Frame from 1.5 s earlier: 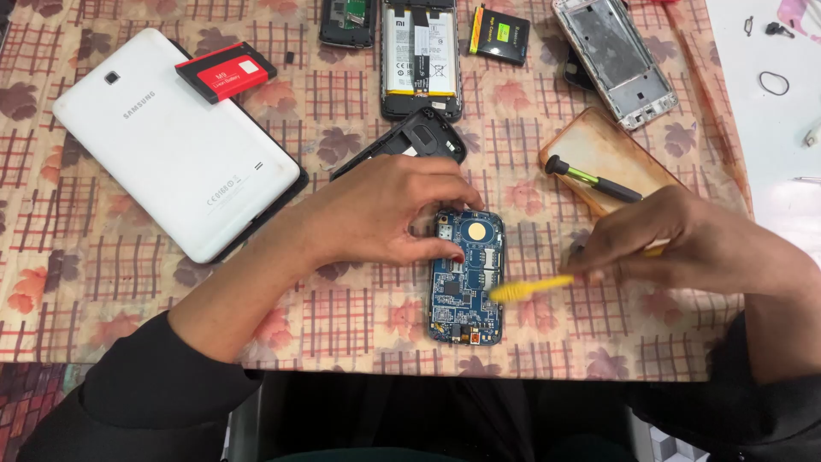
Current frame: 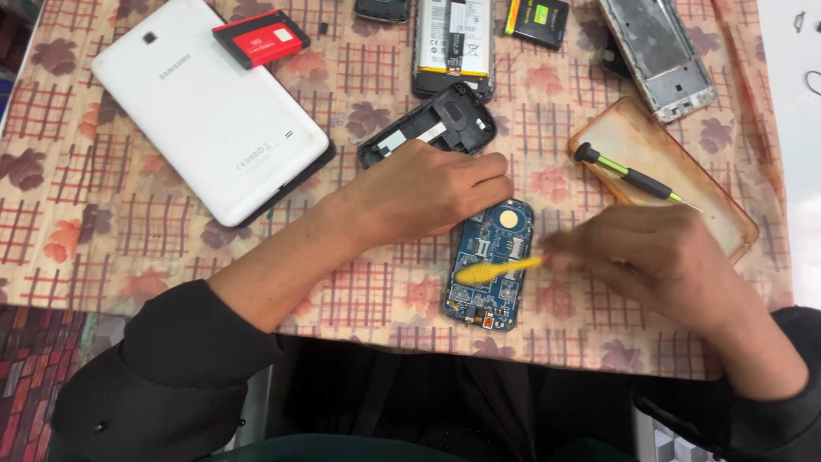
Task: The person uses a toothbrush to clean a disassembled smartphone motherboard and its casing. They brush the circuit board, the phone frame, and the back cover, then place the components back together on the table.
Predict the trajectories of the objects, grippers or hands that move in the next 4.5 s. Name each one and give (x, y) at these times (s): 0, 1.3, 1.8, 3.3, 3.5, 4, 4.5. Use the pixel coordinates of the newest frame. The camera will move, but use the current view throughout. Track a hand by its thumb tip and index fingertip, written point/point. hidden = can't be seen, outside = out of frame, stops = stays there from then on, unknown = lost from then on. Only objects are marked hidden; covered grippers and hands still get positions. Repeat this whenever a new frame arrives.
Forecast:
yellow and pink toothbrush: (552, 259) (582, 225) (632, 207) (600, 269) (609, 249) (596, 279) (595, 281)
blue phone circuit board: (490, 264) (504, 274) (504, 273) (505, 261) stops
left hand: (477, 205)/(496, 188) (496, 208)/(517, 190) (495, 210)/(515, 202) (493, 232)/(523, 193) (499, 227)/(527, 189) (498, 236)/(522, 201) (496, 235)/(519, 202)
right hand: (562, 262)/(560, 254) (574, 217)/(601, 206) (638, 206)/(645, 186) (620, 276)/(619, 255) (619, 256)/(620, 234) (615, 290)/(610, 262) (625, 281)/(622, 260)

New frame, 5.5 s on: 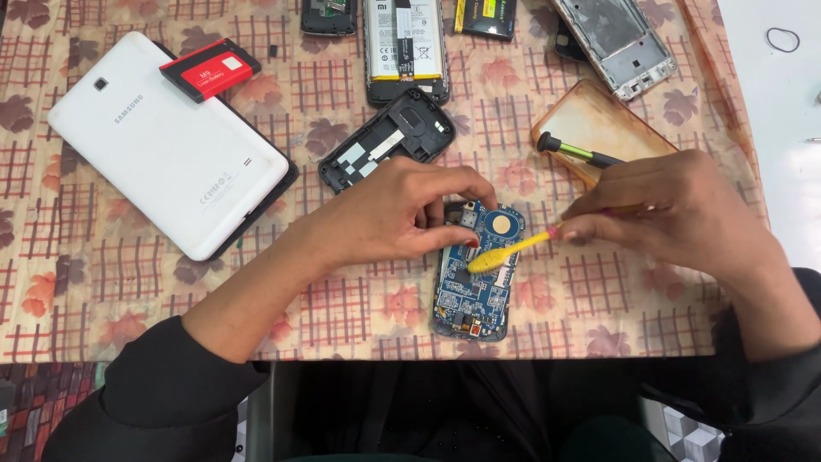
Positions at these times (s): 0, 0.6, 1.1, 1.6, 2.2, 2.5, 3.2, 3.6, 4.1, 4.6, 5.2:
yellow and pink toothbrush: (562, 230) (534, 258) (555, 257) (586, 229) (578, 227) (611, 151) (606, 153) (613, 163) (576, 195) (568, 181) (552, 195)
blue phone circuit board: (478, 271) (480, 275) (484, 275) (479, 277) (479, 275) (484, 275) (493, 255) (470, 159) (450, 247) (464, 202) (466, 215)
left hand: (470, 245)/(482, 212) (476, 246)/(489, 209) (474, 246)/(493, 206) (469, 242)/(503, 188) (476, 252)/(510, 183) (458, 345)/(532, 163) (475, 305)/(529, 187) (424, 117)/(443, 146) (457, 180)/(464, 171) (451, 151)/(465, 130) (433, 132)/(458, 156)
right hand: (571, 233)/(582, 217) (529, 272)/(548, 254) (562, 262)/(575, 254) (601, 229)/(599, 221) (608, 227)/(606, 224) (627, 153)/(639, 136) (622, 160)/(630, 142) (638, 165)/(635, 162) (613, 206)/(598, 178) (612, 189)/(604, 181) (598, 190)/(595, 192)

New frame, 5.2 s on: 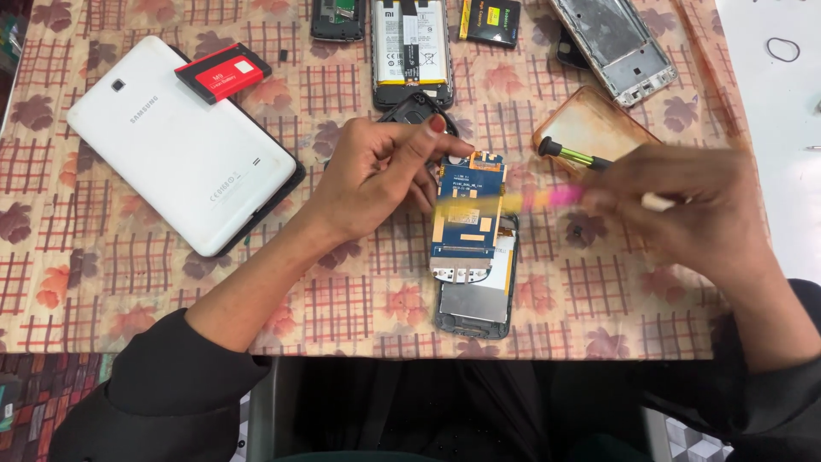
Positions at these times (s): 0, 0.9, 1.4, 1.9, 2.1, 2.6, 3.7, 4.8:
yellow and pink toothbrush: (552, 198) (541, 216) (522, 200) (509, 258) (513, 218) (528, 216) (575, 186) (659, 189)
blue phone circuit board: (467, 216) (442, 240) (425, 252) (424, 249) (432, 247) (441, 238) (477, 252) (453, 199)
left hand: (436, 134)/(460, 159) (427, 129)/(451, 178) (428, 131)/(425, 187) (429, 140)/(425, 179) (426, 147)/(396, 193) (424, 139)/(417, 181) (447, 208)/(468, 189) (430, 179)/(454, 159)
right hand: (597, 193)/(594, 195) (582, 218)/(591, 205) (580, 208)/(582, 204) (595, 253)/(561, 251) (600, 221)/(567, 207) (622, 211)/(587, 200) (659, 185)/(640, 165) (673, 185)/(668, 171)

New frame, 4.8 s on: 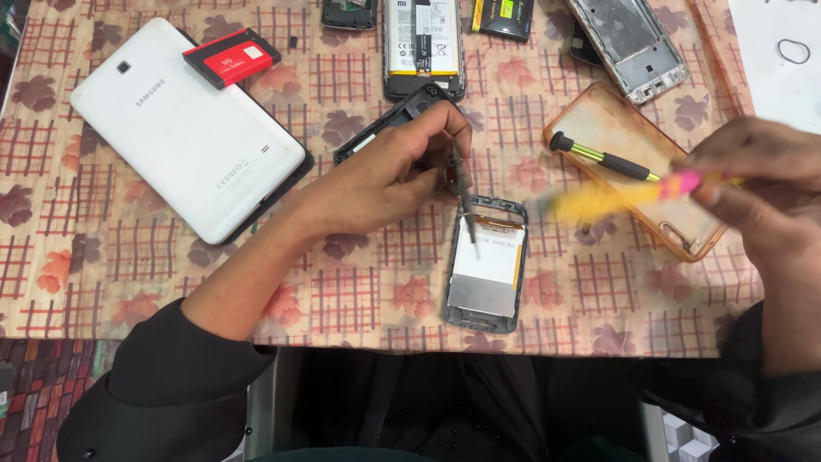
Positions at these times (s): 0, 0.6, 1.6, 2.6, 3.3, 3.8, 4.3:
yellow and pink toothbrush: (670, 187) (637, 191) (621, 169) (611, 133) (563, 192) (587, 128) (553, 181)
blue phone circuit board: (463, 193) (487, 194) (488, 190) (477, 119) (482, 133) (485, 143) (503, 159)
left hand: (440, 172)/(466, 152) (449, 178)/(465, 154) (458, 209)/(479, 191) (456, 143)/(481, 107) (448, 182)/(470, 91) (463, 199)/(481, 124) (457, 176)/(489, 117)
right hand: (684, 184)/(680, 170) (664, 185)/(667, 180) (660, 175)/(665, 154) (673, 154)/(673, 125) (612, 203)/(602, 172) (636, 164)/(629, 141) (606, 200)/(593, 163)

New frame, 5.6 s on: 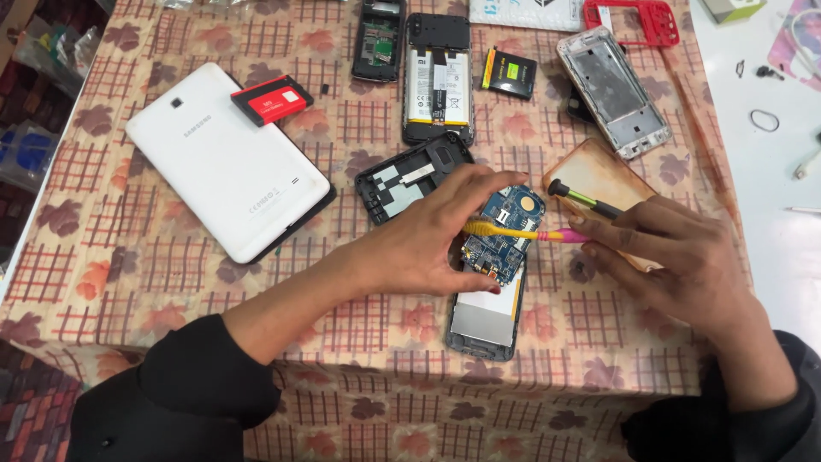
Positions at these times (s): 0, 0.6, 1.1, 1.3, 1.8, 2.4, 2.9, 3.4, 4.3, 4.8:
yellow and pink toothbrush: (554, 235) (558, 227) (551, 224) (547, 232) (555, 259) (541, 381) (557, 391) (564, 366) (572, 389) (569, 392)
blue phone circuit board: (503, 234) (502, 228) (497, 246) (494, 248) (498, 253) (497, 277) (499, 286) (486, 276) (498, 285) (496, 285)
left hand: (495, 299)/(525, 179) (496, 367)/(489, 279) (485, 359)/(471, 295) (483, 354)/(471, 297) (476, 346)/(473, 295) (460, 356)/(465, 329) (476, 392)/(465, 347) (476, 401)/(468, 332) (461, 373)/(462, 335) (460, 370)/(462, 334)
right hand: (601, 253)/(587, 225) (601, 248)/(587, 213) (590, 256)/(573, 214) (585, 260)/(573, 230) (597, 297)/(584, 265) (607, 396)/(610, 354) (614, 384)/(606, 349) (616, 402)/(609, 367) (638, 409)/(638, 371) (639, 412)/(635, 374)

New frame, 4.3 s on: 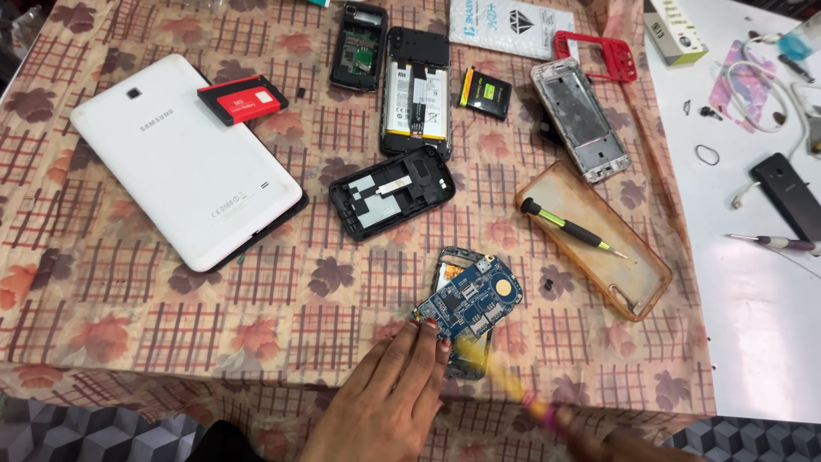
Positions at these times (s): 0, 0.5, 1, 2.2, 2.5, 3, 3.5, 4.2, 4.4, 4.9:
yellow and pink toothbrush: (536, 406) (533, 408) (549, 351) (531, 334) (508, 363) (517, 360) (651, 363) (590, 393) (568, 394) (565, 378)
blue phone circuit board: (470, 300) (468, 300) (468, 304) (471, 290) (471, 290) (470, 290) (460, 304) (425, 317) stops
left hand: (431, 392)/(433, 352) (431, 389)/(433, 351) (431, 386)/(427, 361) (435, 384)/(435, 346) (439, 384)/(433, 359) (438, 387)/(436, 359) (429, 380)/(435, 331) (450, 405)/(437, 333) (460, 397)/(441, 316) (459, 391)/(442, 321)
right hand: (598, 425)/(598, 387) (599, 427)/(594, 389) (583, 400)/(578, 354) (550, 377)/(542, 345) (543, 391)/(533, 358) (556, 388)/(546, 355) (674, 399)/(669, 361) (636, 425)/(627, 385) (622, 432)/(612, 388) (616, 425)/(603, 385)

